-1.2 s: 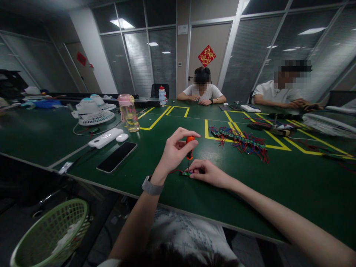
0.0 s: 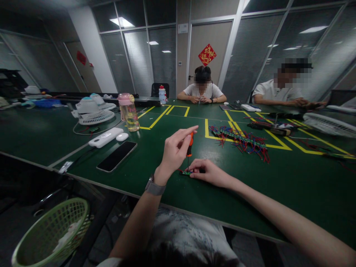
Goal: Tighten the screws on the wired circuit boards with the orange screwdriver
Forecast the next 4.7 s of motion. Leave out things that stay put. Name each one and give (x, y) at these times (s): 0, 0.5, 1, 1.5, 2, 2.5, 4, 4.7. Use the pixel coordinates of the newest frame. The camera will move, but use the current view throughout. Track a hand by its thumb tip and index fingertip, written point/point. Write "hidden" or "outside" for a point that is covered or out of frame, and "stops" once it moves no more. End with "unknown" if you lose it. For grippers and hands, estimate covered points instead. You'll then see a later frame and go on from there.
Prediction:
left hand: (192, 138)/(198, 128) (190, 136)/(197, 130) (191, 137)/(198, 131) (190, 136)/(199, 131) (189, 136)/(199, 131) (195, 140)/(199, 135) (193, 138)/(199, 130) (194, 139)/(199, 134)

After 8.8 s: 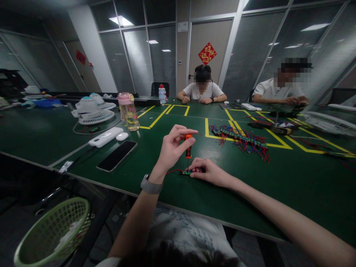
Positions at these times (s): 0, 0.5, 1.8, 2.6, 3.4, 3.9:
left hand: (194, 139)/(197, 133) (193, 138)/(197, 132) (195, 140)/(198, 134) (191, 137)/(198, 130) (190, 134)/(198, 128) (190, 136)/(195, 126)

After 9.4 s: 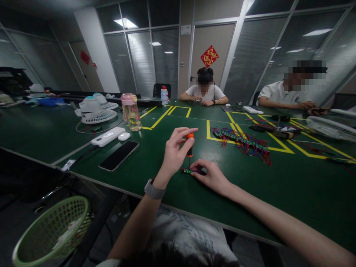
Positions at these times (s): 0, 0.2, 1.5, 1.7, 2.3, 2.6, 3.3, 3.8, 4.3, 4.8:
orange and black screwdriver: (190, 148) (191, 147) (172, 147) (174, 163) (175, 164) (170, 151) (171, 153) stops
small green circuit board with wires: (188, 171) (189, 169) (188, 169) (189, 170) (191, 164) (188, 164) (245, 167) (253, 168) stops
left hand: (194, 139)/(197, 131) (195, 138)/(198, 129) (185, 144)/(186, 136) (187, 169)/(192, 159) (184, 169)/(193, 160) (182, 153)/(186, 143) (182, 151)/(186, 146) (182, 151)/(186, 148) stops
right hand: (193, 174)/(190, 171) (193, 171)/(192, 169) (195, 171)/(189, 171) (193, 170)/(189, 172) (195, 165)/(191, 167) (192, 164)/(190, 164) (250, 167)/(247, 167) (259, 169)/(258, 169) stops

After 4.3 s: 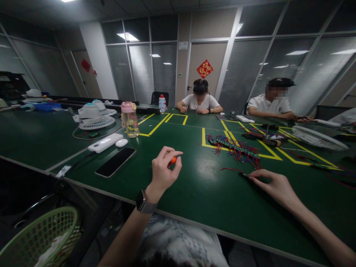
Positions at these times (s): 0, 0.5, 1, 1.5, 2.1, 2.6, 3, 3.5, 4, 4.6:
orange and black screwdriver: (169, 160) (168, 160) (168, 161) (169, 161) (170, 163) (170, 163) (171, 163) (174, 166) stops
small green circuit board with wires: (245, 175) (246, 175) (244, 175) (245, 176) (268, 160) (263, 159) (263, 159) (266, 159) hidden hidden
left hand: (178, 157)/(182, 155) (178, 158)/(182, 155) (178, 158)/(182, 155) (179, 158)/(183, 156) (180, 158)/(184, 157) (181, 160)/(185, 158) (182, 160)/(185, 159) (186, 163)/(189, 164) (186, 164)/(189, 165) (188, 166)/(189, 167)
right hand: (250, 178)/(249, 178) (251, 177)/(249, 177) (249, 180)/(248, 181) (251, 182)/(247, 183) (268, 159)/(269, 164) (264, 157)/(263, 164) (266, 156)/(264, 161) (268, 156)/(268, 156) (259, 153)/(258, 151) (220, 143)/(217, 143)

